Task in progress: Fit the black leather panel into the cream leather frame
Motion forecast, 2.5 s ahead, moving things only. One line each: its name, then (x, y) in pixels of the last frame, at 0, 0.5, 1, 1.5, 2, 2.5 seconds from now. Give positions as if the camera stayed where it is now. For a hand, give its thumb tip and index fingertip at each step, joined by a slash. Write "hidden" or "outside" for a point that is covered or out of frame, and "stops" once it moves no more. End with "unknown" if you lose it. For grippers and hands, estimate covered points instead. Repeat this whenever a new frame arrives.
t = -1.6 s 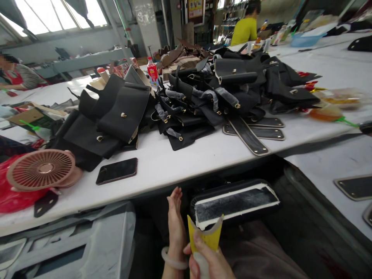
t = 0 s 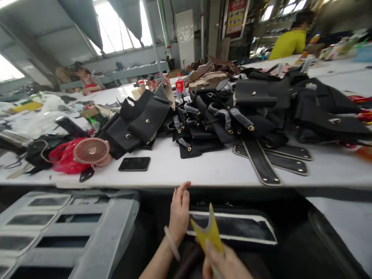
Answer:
yellow scraper tool: (209, 236) (235, 164) (241, 165) stops
black bag with cream-framed base: (232, 228) (232, 228) (224, 227) (223, 227) (230, 230) (231, 229)
left hand: (187, 194)/(191, 186) (179, 225)/(183, 210) (184, 220)/(184, 207) (182, 212)/(185, 205) (183, 214)/(191, 207) (185, 214)/(192, 206)
right hand: (212, 228)/(204, 234) (238, 171)/(235, 166) (281, 219)/(263, 210) (275, 217)/(258, 207) (269, 220)/(258, 212) (268, 219)/(258, 211)

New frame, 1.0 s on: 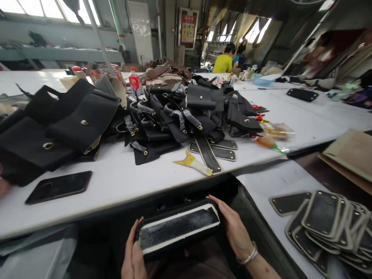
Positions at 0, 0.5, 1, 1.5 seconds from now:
black bag with cream-framed base: (179, 228) (179, 227) (186, 227) (186, 225)
left hand: (135, 241)/(137, 223) (134, 232)/(139, 219) (134, 235)/(145, 221) (136, 233)/(146, 219)
right hand: (220, 202)/(209, 198) (216, 202)/(205, 197) (213, 206)/(206, 200) (213, 205)/(206, 200)

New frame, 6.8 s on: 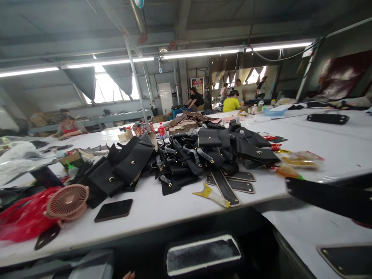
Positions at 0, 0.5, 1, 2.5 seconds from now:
black leather panel with corner studs: hidden hidden (209, 271) (204, 250)

